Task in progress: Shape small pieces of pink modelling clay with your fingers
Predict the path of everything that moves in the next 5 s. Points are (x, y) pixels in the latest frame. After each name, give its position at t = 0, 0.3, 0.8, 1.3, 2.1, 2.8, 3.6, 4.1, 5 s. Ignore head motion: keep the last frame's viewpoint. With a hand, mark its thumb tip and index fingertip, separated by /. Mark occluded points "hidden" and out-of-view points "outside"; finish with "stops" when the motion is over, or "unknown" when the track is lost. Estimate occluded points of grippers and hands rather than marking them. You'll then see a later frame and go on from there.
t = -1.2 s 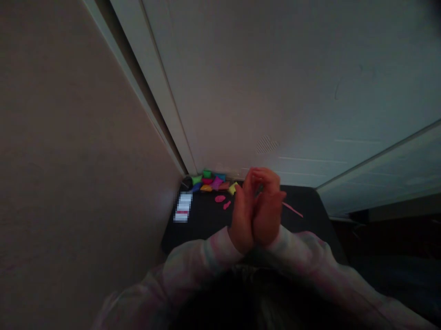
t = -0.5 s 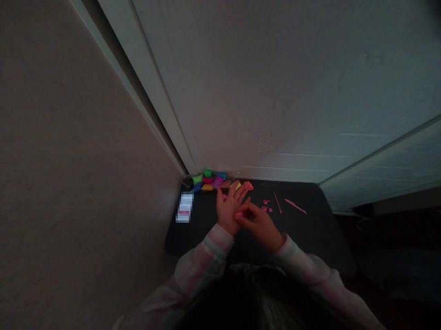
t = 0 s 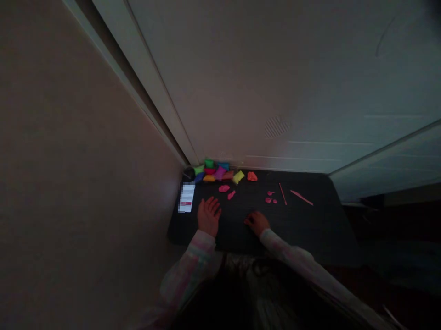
pink modelling clay piece: (247, 222) (246, 222) hidden hidden hidden (262, 195) (263, 224) stops
left hand: (203, 200)/(213, 198) (198, 202)/(208, 200) (193, 200)/(204, 198) (189, 207)/(199, 204) (240, 204)/(242, 202) (275, 192)/(267, 189) (284, 218)/(277, 245) (280, 213)/(272, 241) (291, 236)/(268, 247)
right hand: (245, 218)/(246, 214) (247, 204)/(250, 201) (241, 203)/(245, 200) (240, 202)/(242, 200) (270, 202)/(270, 200) (282, 206)/(271, 199) (284, 224)/(282, 248) (278, 224)/(277, 246) (282, 225)/(287, 248)

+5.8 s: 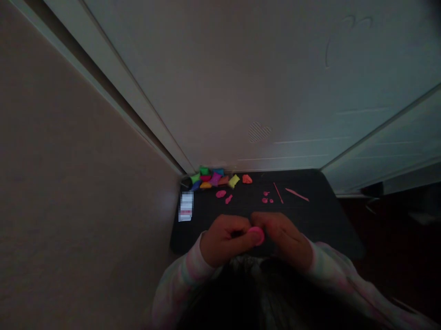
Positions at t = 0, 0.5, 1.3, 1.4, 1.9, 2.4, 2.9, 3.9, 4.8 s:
left hand: (262, 234)/(248, 252) (256, 226)/(249, 244) (256, 228)/(251, 246) (256, 225)/(253, 244) (257, 230)/(258, 248) (259, 234)/(246, 247) (261, 243)/(248, 251) (257, 246)/(246, 252) (256, 242)/(246, 249)
right hand: (264, 222)/(266, 245) (250, 231)/(255, 250) (253, 237)/(258, 254) (251, 233)/(254, 249) (256, 229)/(258, 251) (256, 224)/(261, 243) (250, 229)/(258, 246) (248, 234)/(256, 257) (248, 234)/(257, 256)

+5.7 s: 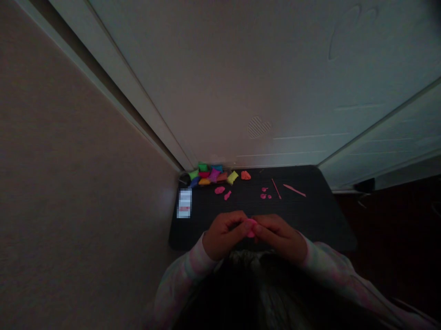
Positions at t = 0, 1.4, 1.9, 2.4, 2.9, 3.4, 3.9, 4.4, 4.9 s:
left hand: (254, 222)/(250, 239) (253, 221)/(251, 237) (255, 226)/(250, 239) (250, 222)/(251, 232) (252, 227)/(252, 235) (256, 230)/(251, 240) (257, 233)/(249, 244) (260, 240)/(250, 247) (249, 222)/(249, 236)
right hand: (251, 228)/(254, 246) (252, 224)/(256, 240) (252, 221)/(253, 236) (251, 222)/(255, 236) (254, 222)/(255, 236) (255, 224)/(260, 239) (253, 225)/(259, 238) (250, 227)/(260, 243) (253, 223)/(257, 237)

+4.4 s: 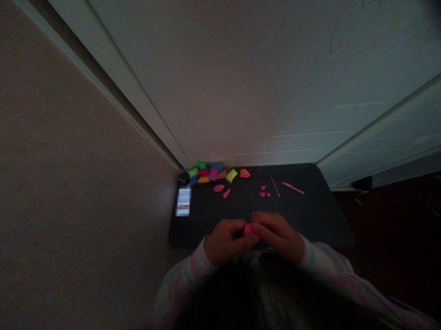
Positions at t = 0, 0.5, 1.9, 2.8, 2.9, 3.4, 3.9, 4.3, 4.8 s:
pink modelling clay piece: (250, 230) (252, 227) (237, 212) (235, 210) (235, 212) (234, 213) (230, 210) (238, 206) (256, 206)
left hand: (259, 238)/(249, 245) (248, 220)/(248, 234) (202, 178)/(233, 157) (196, 178)/(229, 153) (195, 180)/(228, 152) (196, 181)/(228, 154) (192, 181)/(222, 155) (210, 180)/(233, 165) (242, 214)/(257, 208)
right hand: (249, 225)/(259, 240) (252, 221)/(256, 235) (237, 205)/(229, 193) (233, 215)/(221, 194) (229, 220)/(220, 196) (236, 205)/(226, 195) (255, 193)/(241, 184) (240, 206)/(244, 207) (259, 207)/(261, 204)

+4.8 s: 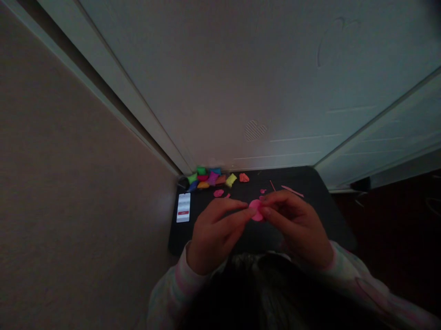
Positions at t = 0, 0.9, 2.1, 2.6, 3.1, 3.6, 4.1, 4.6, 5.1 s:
pink modelling clay piece: (256, 210) (260, 227) (259, 229) (260, 227) (259, 221) (261, 221) (263, 226) (264, 227) (267, 232)
left hand: (242, 219)/(257, 212) (252, 240)/(260, 236) (250, 241)/(260, 237) (248, 239)/(258, 235) (253, 233)/(257, 231) (255, 232)/(259, 231) (256, 235)/(261, 235) (259, 238)/(259, 229) (263, 243)/(258, 224)
right hand: (259, 211)/(261, 208) (270, 234)/(264, 234) (268, 239)/(262, 236) (267, 237)/(265, 233) (266, 233)/(266, 232) (267, 228)/(268, 230) (272, 233)/(269, 237) (271, 235)/(275, 234) (275, 238)/(285, 235)

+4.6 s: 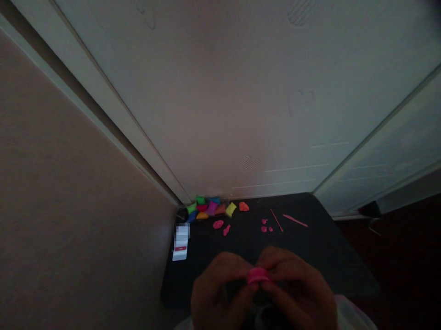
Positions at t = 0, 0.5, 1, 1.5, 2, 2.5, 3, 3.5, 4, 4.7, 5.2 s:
pink modelling clay piece: (258, 275) (261, 281) (262, 279) (263, 282) (265, 275) (261, 263) (263, 267) (264, 270) (262, 266) (254, 251) (251, 252)
left hand: (255, 288)/(252, 277) (259, 293)/(250, 273) (259, 291)/(253, 272) (262, 295)/(261, 276) (262, 281)/(259, 269) (254, 265)/(253, 266) (256, 270)/(259, 270) (252, 274)/(253, 274) (258, 278)/(259, 266) (249, 258)/(251, 251) (249, 254)/(255, 253)
right hand: (266, 284)/(267, 283) (270, 288)/(276, 285) (266, 288)/(262, 273) (264, 290)/(261, 283) (270, 281)/(270, 279) (266, 269)/(264, 270) (265, 269)/(263, 266) (265, 269)/(262, 266) (265, 266)/(261, 262) (257, 257)/(255, 257) (256, 261)/(254, 261)

